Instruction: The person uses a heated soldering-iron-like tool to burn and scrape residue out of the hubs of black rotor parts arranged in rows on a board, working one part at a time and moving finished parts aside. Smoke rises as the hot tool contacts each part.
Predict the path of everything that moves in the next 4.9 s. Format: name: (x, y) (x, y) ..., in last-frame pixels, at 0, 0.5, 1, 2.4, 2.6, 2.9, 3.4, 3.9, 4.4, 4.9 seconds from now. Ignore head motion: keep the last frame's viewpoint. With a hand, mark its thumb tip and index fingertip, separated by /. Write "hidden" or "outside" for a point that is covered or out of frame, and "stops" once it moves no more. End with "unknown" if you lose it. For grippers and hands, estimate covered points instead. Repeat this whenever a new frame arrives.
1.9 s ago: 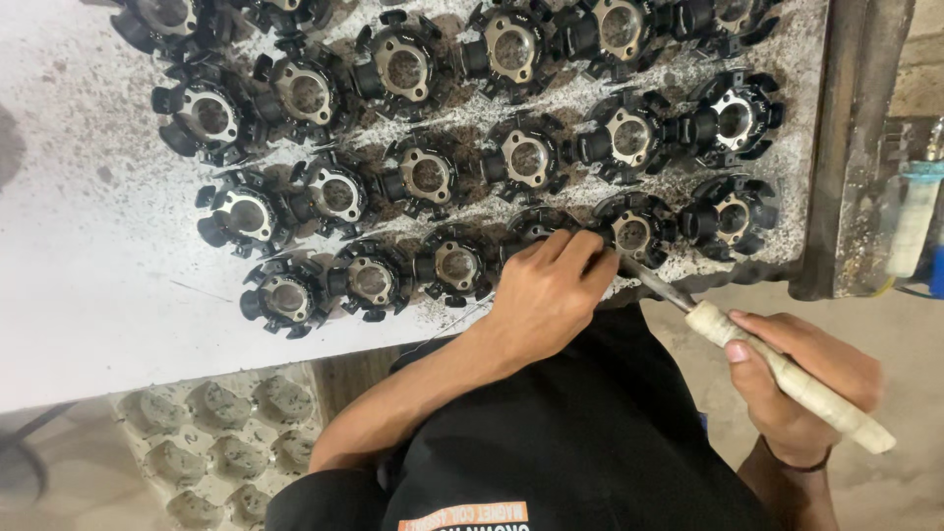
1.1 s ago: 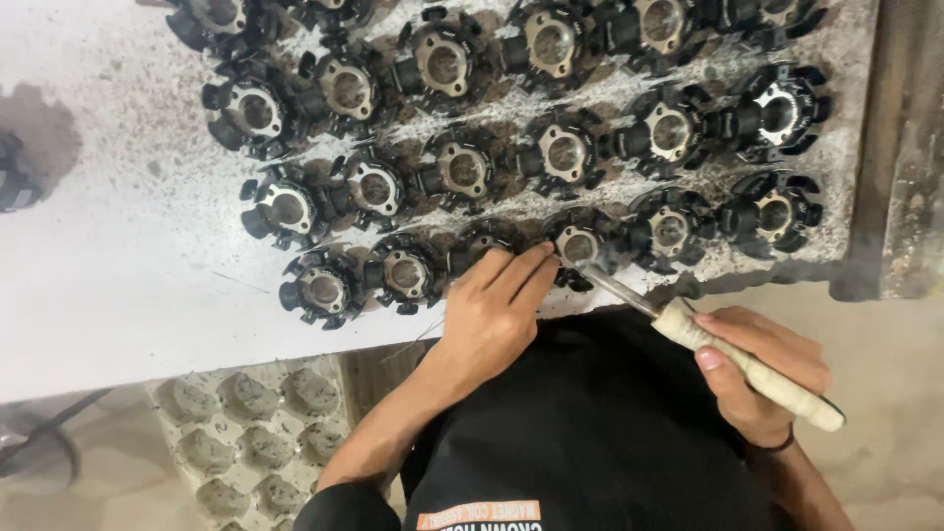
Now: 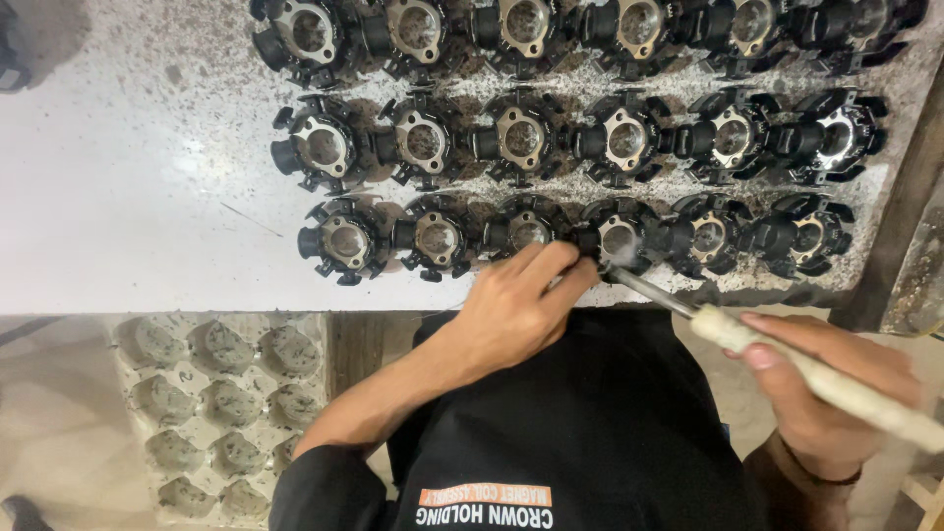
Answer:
cream-handled soldering iron: (760, 351) (763, 244) (755, 233) (791, 74) (801, 46) (821, 19) outside outside outside outside
thin solder wire: (451, 307) (438, 245) (455, 242) hidden hidden (393, 270) (388, 181) (414, 207) (420, 208) (418, 119)
left hand: (564, 290)/(595, 264) (558, 161)/(585, 124) (576, 176)/(583, 153) (575, 44)/(600, 23) (578, 48)/(612, 13) (589, 40)/outside outside outside outside outside
right hand: (754, 338)/(756, 313) (784, 260)/(802, 225) (755, 220)/(763, 202) (815, 60)/(811, 49) (826, 26)/(816, 19) outside outside outside outside outside

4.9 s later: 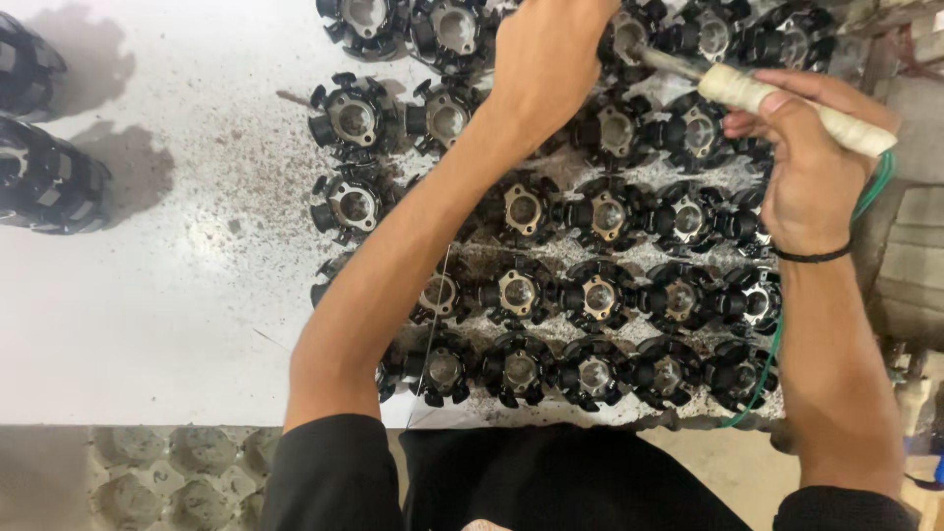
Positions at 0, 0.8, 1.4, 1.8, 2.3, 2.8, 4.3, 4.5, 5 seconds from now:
cream-handled soldering iron: (761, 99) (767, 35) (769, 35) (708, 66) (673, 47) outside (666, 123) (667, 122) (656, 261)
thin solder wire: (441, 280) (457, 278) (410, 269) (408, 286) (420, 291) (427, 288) (413, 322) (413, 326) (379, 408)
left hand: (579, 39)/(597, 21) (594, 65)/(600, 52) (525, 10)/outside (496, 42)/(512, 30) (505, 50)/(514, 36) (522, 37)/(526, 28) (510, 139)/(523, 122) (507, 130)/(518, 116) (478, 227)/(503, 213)
right hand: (781, 99)/(770, 82) (775, 22)/(760, 28) (771, 22)/(760, 23) (728, 64)/(710, 49) (681, 39)/(668, 35) outside (652, 106)/(648, 106) (658, 106)/(654, 105) (669, 263)/(663, 249)

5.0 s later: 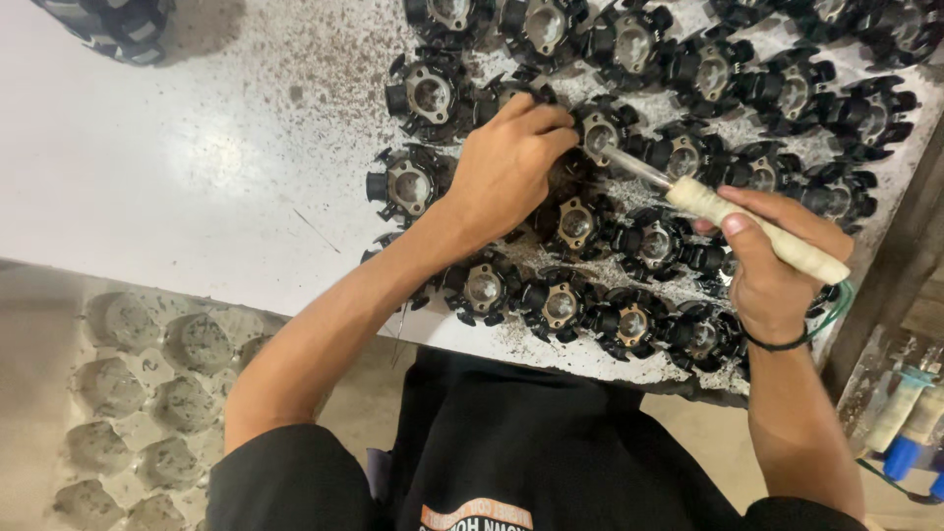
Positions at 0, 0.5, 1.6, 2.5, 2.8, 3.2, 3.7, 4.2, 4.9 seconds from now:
cream-handled soldering iron: (723, 214) (710, 219) (722, 254) (678, 321) (667, 326) (664, 327) (710, 318) (654, 414) (655, 417)
thin solder wire: (401, 322) (405, 321) hidden (424, 304) (424, 302) (423, 303) (398, 322) (409, 337) (417, 339)
left hand: (541, 152)/(571, 140) (550, 157)/(567, 147) (527, 226)/(548, 215) (538, 259)/(551, 236) (537, 261)/(551, 236) (541, 260)/(556, 238) (509, 306)/(527, 285) (504, 342)/(526, 312) (520, 343)/(534, 318)
right hand: (738, 216)/(732, 203) (712, 213)/(715, 193) (745, 259)/(728, 248) (685, 319)/(688, 297) (667, 316)/(677, 296) (663, 307)/(669, 290) (732, 335)/(714, 323) (665, 423)/(671, 398) (666, 419)/(674, 398)

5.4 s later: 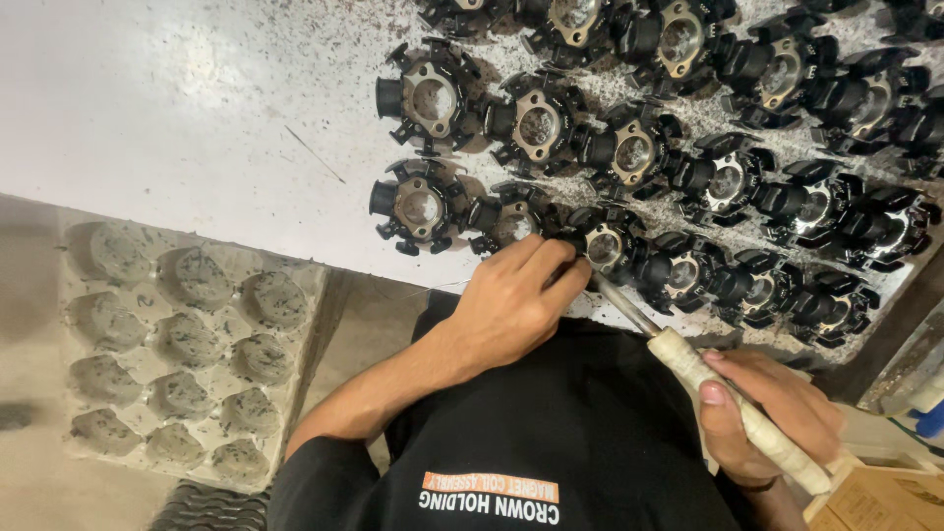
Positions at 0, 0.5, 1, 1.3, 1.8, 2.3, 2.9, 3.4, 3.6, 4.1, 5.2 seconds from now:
cream-handled soldering iron: (701, 376) (723, 373) (720, 352) (720, 348) (730, 354) (721, 319) (623, 341) (592, 363) (587, 369) (690, 299) (645, 237)
thin solder wire: (447, 286) (425, 297) (434, 290) (438, 286) (443, 287) (344, 273) hidden hidden hidden (425, 314) (361, 234)
left hand: (558, 296)/(582, 265) (543, 283)/(570, 260) (529, 289)/(561, 260) (546, 287)/(572, 257) (558, 287)/(582, 259) (452, 247)/(479, 224) (453, 283)/(475, 255) (468, 290)/(488, 256) (467, 286)/(488, 256) (418, 291)/(420, 278) (493, 175)/(514, 137)
right hand: (711, 374)/(719, 353) (738, 367)/(737, 345) (736, 366)/(739, 333) (732, 356)/(735, 334) (725, 346)/(726, 318) (741, 326)/(738, 315) (643, 349)/(649, 319) (609, 355)/(624, 331) (597, 358)/(610, 335) (717, 302)/(705, 272) (666, 234)/(674, 204)

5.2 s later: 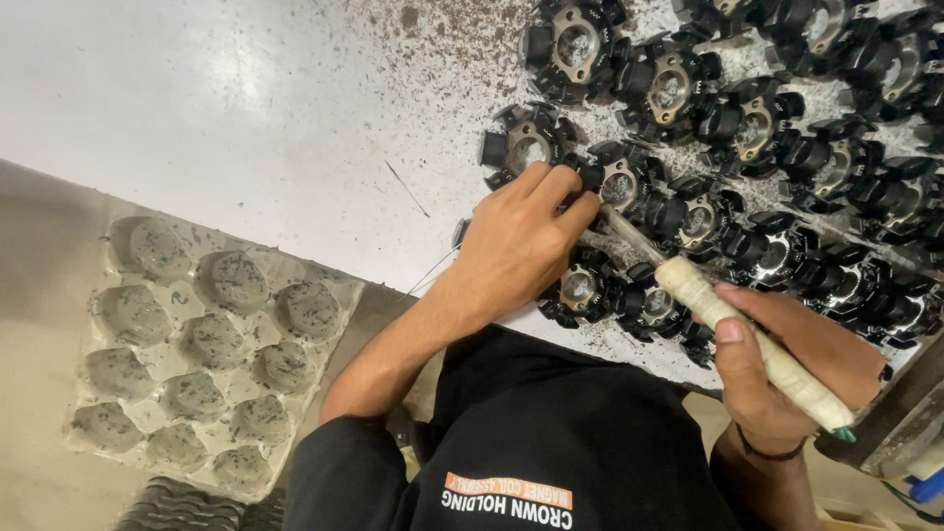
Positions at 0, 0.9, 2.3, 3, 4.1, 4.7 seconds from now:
cream-handled soldering iron: (717, 313) (804, 332) outside stops
soldering iron with teal collar: hidden hidden (921, 467) (809, 382) (916, 431) (914, 433)
blue-handled soldering iron with cream tape: hidden hidden outside outside outside (868, 513)
thin solder wire: (434, 270) (525, 425) (711, 455) (801, 423) (737, 442) (760, 453)
left hand: (562, 230)/(590, 201) (505, 381)/(530, 390) (707, 451)/(713, 454) (785, 419)/(794, 414) (736, 438)/(736, 438) (752, 450)/(757, 450)
right hand: (727, 308)/(734, 281) (837, 354)/(821, 327) (875, 459)/(888, 471) (777, 408)/(810, 401) (874, 434)/(899, 441) (823, 495)/(852, 523)

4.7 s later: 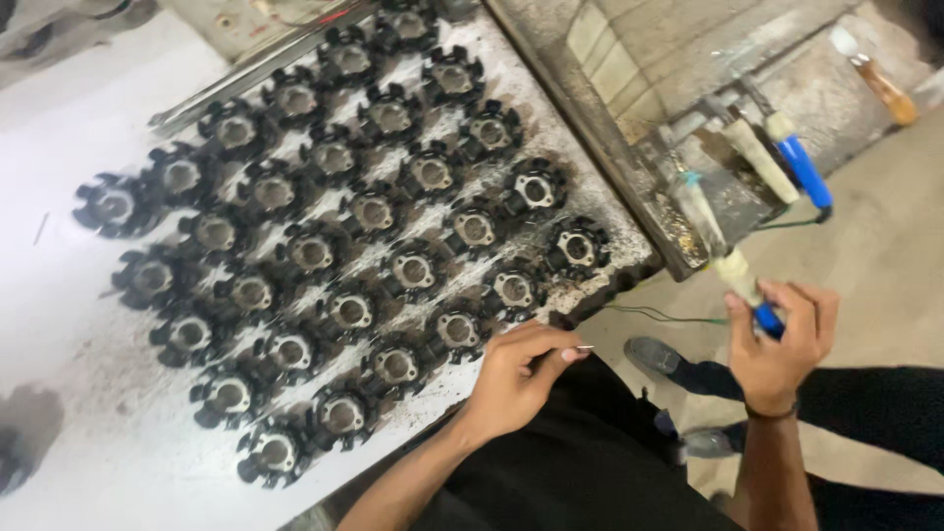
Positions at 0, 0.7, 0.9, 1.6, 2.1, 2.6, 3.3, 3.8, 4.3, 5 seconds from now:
blue-handled soldering iron with cream tape: (737, 276) (420, 313) (397, 288) (346, 281) (295, 260) (285, 214) (245, 208) (242, 199) (249, 141) (222, 135)
thin solder wire: (584, 348) (438, 341) (396, 380) (267, 499) (217, 506) (244, 429) (253, 434) (258, 421) (180, 420) (242, 377)
left hand: (575, 354)/(582, 348) (421, 352)/(426, 336) (248, 354)/(249, 329) (257, 337)/(246, 312) (203, 350)/(200, 329) (208, 271)/(211, 246) (212, 269)/(211, 242) (224, 248)/(212, 232) (81, 179)/(60, 168) (186, 204)/(187, 194)
right hand: (726, 292)/(759, 288) (469, 333)/(437, 276) (420, 289)/(400, 263) (360, 278)/(351, 250) (316, 254)/(298, 236) (302, 213)/(282, 196) (252, 208)/(235, 190) (246, 204)/(233, 190) (255, 141)/(237, 126) (233, 137)/(212, 126)

